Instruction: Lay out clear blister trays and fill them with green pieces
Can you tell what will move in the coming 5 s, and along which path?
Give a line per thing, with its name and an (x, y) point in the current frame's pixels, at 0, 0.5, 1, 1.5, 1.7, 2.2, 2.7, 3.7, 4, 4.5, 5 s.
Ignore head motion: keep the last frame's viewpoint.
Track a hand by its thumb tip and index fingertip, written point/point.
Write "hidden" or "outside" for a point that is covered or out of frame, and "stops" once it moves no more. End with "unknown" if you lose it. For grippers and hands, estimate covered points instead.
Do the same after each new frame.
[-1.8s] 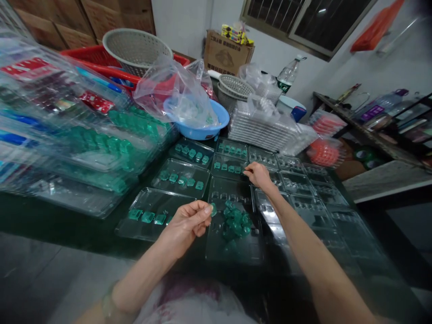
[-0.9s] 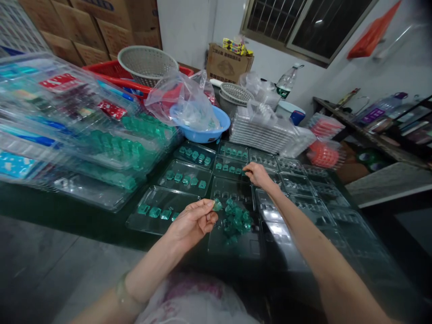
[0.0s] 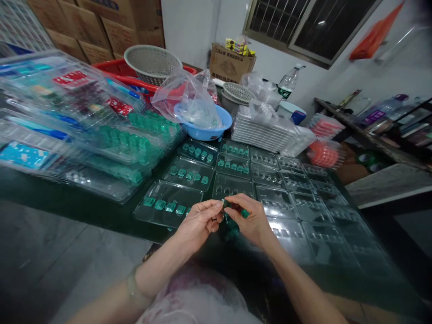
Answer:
translucent green piece: (225, 203) (219, 189) stops
translucent green piece: hidden hidden hidden hidden hidden (238, 218) (239, 213) (243, 212) (247, 213) (264, 210) (281, 207)
left hand: (224, 203)/(225, 209) (215, 211)/(215, 210) (229, 225)/(236, 219) (232, 223)/(236, 227) (232, 224)/(232, 225) (238, 218)/(234, 221) (237, 217)/(238, 213) (229, 203)/(224, 209) (227, 188)/(228, 193) (251, 24)/(253, 27) (273, 68)/(275, 74)
right hand: (228, 208)/(224, 201) (222, 188)/(220, 185) (233, 189)/(229, 178) (252, 233)/(247, 229) (247, 232)/(241, 226) (241, 228)/(240, 213) (242, 217)/(237, 213) (245, 211)/(241, 217) (249, 211)/(243, 221) unknown

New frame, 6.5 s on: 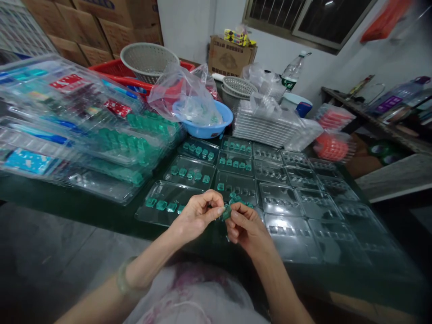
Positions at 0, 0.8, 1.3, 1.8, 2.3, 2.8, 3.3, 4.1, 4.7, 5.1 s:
translucent green piece: (227, 212) (229, 214) (231, 184) (228, 188) stops
left hand: (227, 208)/(223, 212) (230, 207)/(227, 208) (220, 201)/(218, 201) (223, 210)/(222, 209) (233, 214)/(235, 213) (243, 215)/(243, 211) (236, 203)/(236, 208) (236, 217)/(248, 209) (233, 207)/(238, 199) (238, 214)/(247, 208)
right hand: (233, 212)/(233, 215) (233, 222)/(229, 212) (235, 187)/(232, 183) (234, 189)/(228, 184) (241, 218)/(243, 218) (248, 213)/(246, 217) (241, 215)/(236, 205) (245, 216)/(238, 212) (255, 214)/(253, 209) (248, 214)/(249, 218)

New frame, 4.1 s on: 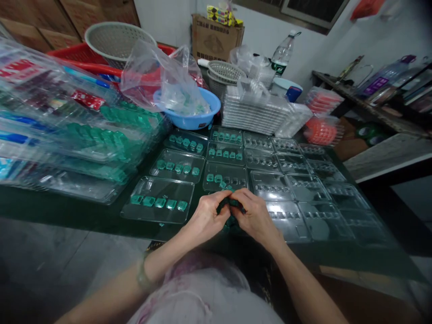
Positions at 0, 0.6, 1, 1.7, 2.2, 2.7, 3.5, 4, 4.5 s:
translucent green piece: hidden hidden (232, 203) (262, 201) (243, 209) (232, 206) (226, 179) stops
left hand: (225, 207)/(237, 198) (222, 197)/(227, 189) (225, 204)/(234, 198) (218, 200)/(225, 198) (235, 203)/(242, 203) (230, 203)/(227, 209) (227, 213)/(232, 208) (224, 208)/(230, 199) (221, 201)/(226, 194)
right hand: (234, 206)/(227, 202) (243, 203)/(241, 198) (236, 203)/(237, 207) (270, 204)/(277, 212) (251, 207)/(252, 216) (237, 207)/(237, 197) (230, 178)/(228, 175) (233, 179)/(230, 171) (232, 200)/(226, 193)

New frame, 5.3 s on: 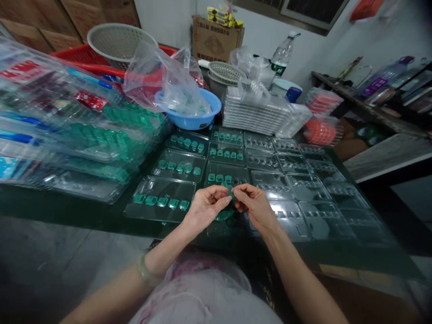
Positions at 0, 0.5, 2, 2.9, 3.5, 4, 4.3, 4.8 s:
translucent green piece: (231, 193) (228, 195) (235, 180) stops
translucent green piece: hidden hidden hidden (226, 205) (240, 193) (228, 198) (226, 201) (225, 204)
left hand: (232, 198)/(231, 193) (229, 189)/(227, 190) (213, 193)/(217, 189) (221, 208)/(223, 203) (224, 195)/(229, 193) (229, 200)/(228, 205) (225, 207)/(225, 213) (222, 205)/(231, 205)
right hand: (235, 191)/(233, 193) (232, 200)/(227, 194) (230, 193)/(228, 189) (242, 198)/(240, 199) (242, 190)/(242, 192) (230, 204)/(228, 198) (231, 204)/(224, 201) (229, 207)/(223, 207)

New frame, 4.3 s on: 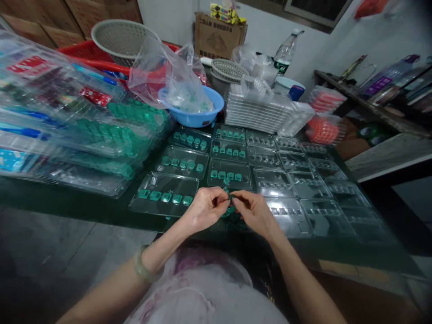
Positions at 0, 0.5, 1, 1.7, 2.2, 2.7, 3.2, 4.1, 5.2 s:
translucent green piece: (229, 196) (228, 200) (231, 195) (246, 178) stops
translucent green piece: hidden hidden hidden hidden hidden hidden (228, 198) (235, 206) (249, 132)
left hand: (228, 202)/(228, 208) (225, 200)/(233, 201) (227, 193)/(234, 193) (219, 193)/(222, 194) (216, 193)/(221, 189) (221, 200)/(227, 194) (229, 197)/(229, 196) (232, 204)/(237, 201) (207, 184)/(212, 178)
right hand: (234, 200)/(227, 197) (232, 202)/(226, 203) (235, 198)/(232, 195) (251, 180)/(246, 174) (248, 179)/(243, 174) (228, 204)/(231, 201) (230, 201)/(227, 207) (238, 208)/(236, 200) (251, 135)/(251, 135)

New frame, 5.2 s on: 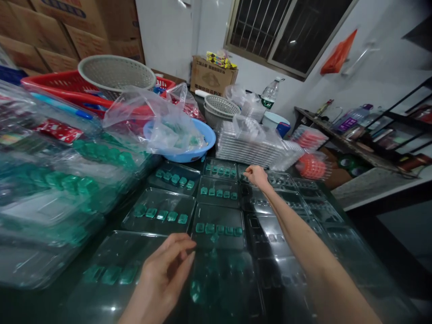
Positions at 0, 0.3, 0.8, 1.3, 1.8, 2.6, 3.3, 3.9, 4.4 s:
translucent green piece: (244, 174) (243, 174) (242, 175) (243, 176) (247, 186) stops
translucent green piece: hidden hidden hidden hidden hidden (215, 279) (205, 260) (212, 277) (212, 286)
left hand: (192, 259)/(199, 249) (195, 256)/(201, 248) (193, 257)/(199, 249) (187, 253)/(193, 247) (203, 293)/(210, 275) (216, 282)/(213, 284) (202, 253)/(203, 260) (215, 278)/(211, 278) (211, 292)/(210, 287)
right hand: (245, 173)/(245, 173) (244, 173)/(245, 174) (243, 175)/(246, 176) (245, 173)/(246, 171) (247, 183)/(245, 173) (212, 293)/(209, 280) (222, 277)/(208, 264) (212, 286)/(212, 282) (216, 292)/(213, 304)

